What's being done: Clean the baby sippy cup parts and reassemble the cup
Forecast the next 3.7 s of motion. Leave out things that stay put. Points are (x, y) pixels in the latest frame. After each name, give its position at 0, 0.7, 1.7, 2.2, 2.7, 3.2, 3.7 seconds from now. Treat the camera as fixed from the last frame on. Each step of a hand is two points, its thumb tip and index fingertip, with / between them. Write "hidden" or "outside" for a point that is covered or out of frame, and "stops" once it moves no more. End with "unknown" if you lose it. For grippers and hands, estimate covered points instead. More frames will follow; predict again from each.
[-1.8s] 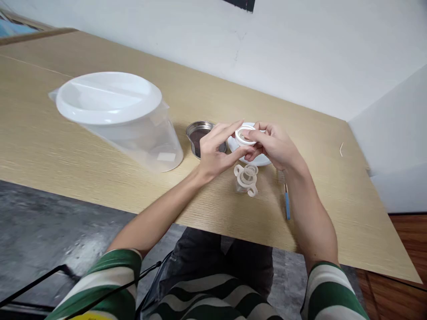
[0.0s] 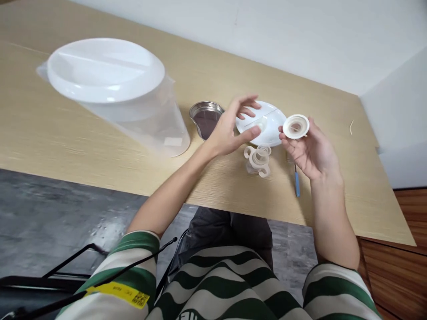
white screw collar with clear nipple: (296, 127) (264, 146) (259, 153) (265, 156) (266, 158) (264, 154) (265, 147)
left hand: (260, 137)/(259, 99) (260, 176)/(275, 134) (257, 169)/(259, 157) (256, 169)/(262, 160) (257, 169)/(263, 161) unknown
right hand: (306, 115)/(288, 125) (265, 155)/(261, 144) (263, 162)/(246, 147) (267, 165)/(252, 155) (271, 166)/(253, 157) (266, 163)/(258, 144) (267, 152)/(261, 140)

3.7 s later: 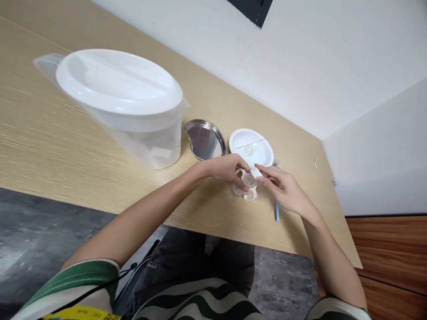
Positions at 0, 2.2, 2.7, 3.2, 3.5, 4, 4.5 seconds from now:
clear sippy cup with white handles: (246, 183) (247, 187) (245, 190) (243, 192) (244, 189) stops
white screw collar with clear nipple: (256, 172) (256, 181) (252, 185) (253, 179) stops
right hand: (259, 178)/(253, 166) (258, 190)/(249, 172) (253, 192)/(245, 180) (242, 179)/(263, 183) (247, 190)/(251, 179) (240, 179)/(265, 188) (243, 182)/(259, 183)

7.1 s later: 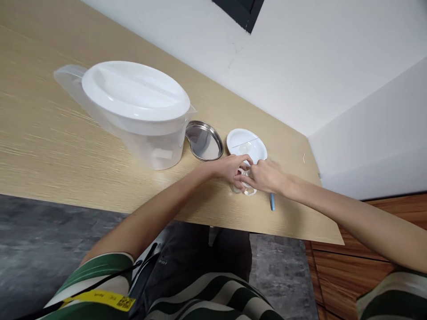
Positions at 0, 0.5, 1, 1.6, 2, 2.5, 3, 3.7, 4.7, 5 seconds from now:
clear sippy cup with white handles: (244, 184) (245, 183) (244, 182) (246, 185) (243, 182) (252, 171) (257, 174) (260, 180) (257, 200) (255, 188)
white screw collar with clear nipple: (249, 177) (251, 178) (251, 177) (250, 179) (251, 177) (270, 172) (275, 178) (282, 182) (274, 203) (270, 190)
left hand: (243, 193)/(251, 168) (244, 193)/(251, 166) (242, 193)/(250, 166) (244, 192)/(248, 172) (246, 193)/(251, 173) (253, 183)/(252, 169) (258, 186)/(252, 177) (267, 193)/(256, 180) (257, 213)/(266, 192) (256, 199)/(260, 183)
right hand: (238, 174)/(253, 173) (245, 171)/(259, 178) (249, 185)/(247, 171) (235, 171)/(252, 178) (251, 187)/(250, 167) (270, 185)/(267, 166) (273, 187)/(270, 168) (277, 193)/(276, 175) (245, 145)/(252, 143) (242, 150)/(247, 146)

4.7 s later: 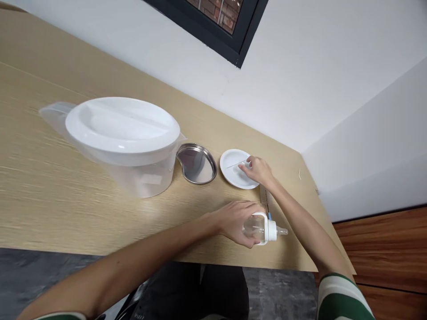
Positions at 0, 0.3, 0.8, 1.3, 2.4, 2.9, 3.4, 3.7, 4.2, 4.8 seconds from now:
clear sippy cup with white handles: (254, 228) (251, 213) (250, 204) (249, 205) (255, 206) (258, 210) (249, 203) (249, 199) (250, 207) (250, 208)
white screw collar with clear nipple: (273, 230) (268, 216) (258, 199) (255, 202) (259, 200) (261, 203) (257, 200) (255, 202) (253, 204) (253, 205)
clear dome cap: (242, 169) (240, 172) (276, 192) (261, 204) (260, 198) (262, 201) (264, 200) (258, 196) (257, 201) (258, 201)
left hand: (255, 243)/(264, 218) (253, 226)/(256, 207) (255, 215)/(256, 196) (254, 217)/(257, 194) (256, 224)/(261, 186) (247, 195)/(249, 185) (255, 214)/(256, 193) (252, 210)/(248, 204) (255, 214)/(251, 207) (255, 216)/(251, 208)
right hand: (240, 165)/(246, 163) (237, 170)/(242, 166) (281, 197)/(284, 183) (262, 205)/(255, 189) (285, 209)/(279, 196) (302, 222)/(294, 237) (260, 203)/(262, 199) (246, 193)/(256, 195) (254, 198)/(262, 203) (254, 197)/(261, 203)

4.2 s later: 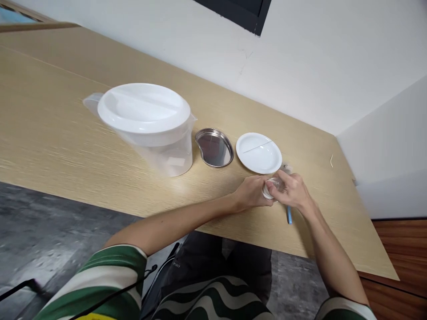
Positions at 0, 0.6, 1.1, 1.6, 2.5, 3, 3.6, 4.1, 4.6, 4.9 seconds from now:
white screw collar with clear nipple: (270, 188) (269, 189) (272, 189) (269, 185) (269, 185) (266, 184) (289, 167) (304, 165) (293, 184) (292, 183)
clear dome cap: (272, 186) (273, 186) (283, 152) (267, 160) (260, 154) stops
left hand: (271, 198)/(267, 191) (270, 201)/(267, 193) (272, 200)/(268, 191) (272, 195)/(268, 187) (267, 200)/(266, 169) (268, 199)/(265, 168) (271, 188)/(273, 178) (268, 185)/(272, 185) stops
right hand: (269, 183)/(278, 188) (269, 181)/(277, 188) (281, 151)/(282, 145) (271, 155)/(274, 153) (269, 196)/(257, 175) (263, 188)/(270, 176) (287, 162)/(283, 168) (305, 158)/(295, 167) (287, 165)/(273, 170) (282, 171)/(274, 177)

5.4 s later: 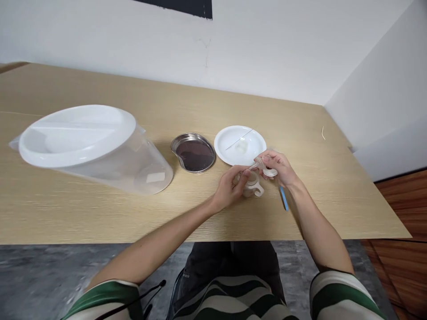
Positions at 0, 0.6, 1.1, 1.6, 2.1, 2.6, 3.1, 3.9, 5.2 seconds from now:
white screw collar with clear nipple: (270, 171) (288, 158) (256, 148) (251, 148) (251, 151) (247, 150) stops
clear straw with round disc: (257, 165) (253, 160) (260, 167) (254, 168) (205, 139) (231, 151) (230, 154) (233, 165) (232, 166)
left hand: (250, 173)/(253, 171) (249, 172)/(254, 171) (252, 178)/(254, 176) (250, 175)/(251, 181) (219, 145)/(225, 150) (230, 154)/(231, 158) (231, 158)/(234, 158) (224, 169)/(227, 166) (224, 170)/(224, 179)
right hand: (262, 159)/(259, 163) (284, 144)/(280, 146) (247, 147)/(250, 139) (245, 144)/(246, 143) (249, 145)/(252, 146) (285, 138)/(283, 142) (290, 147)/(289, 152) (294, 147)/(290, 152) (282, 154)/(287, 163)

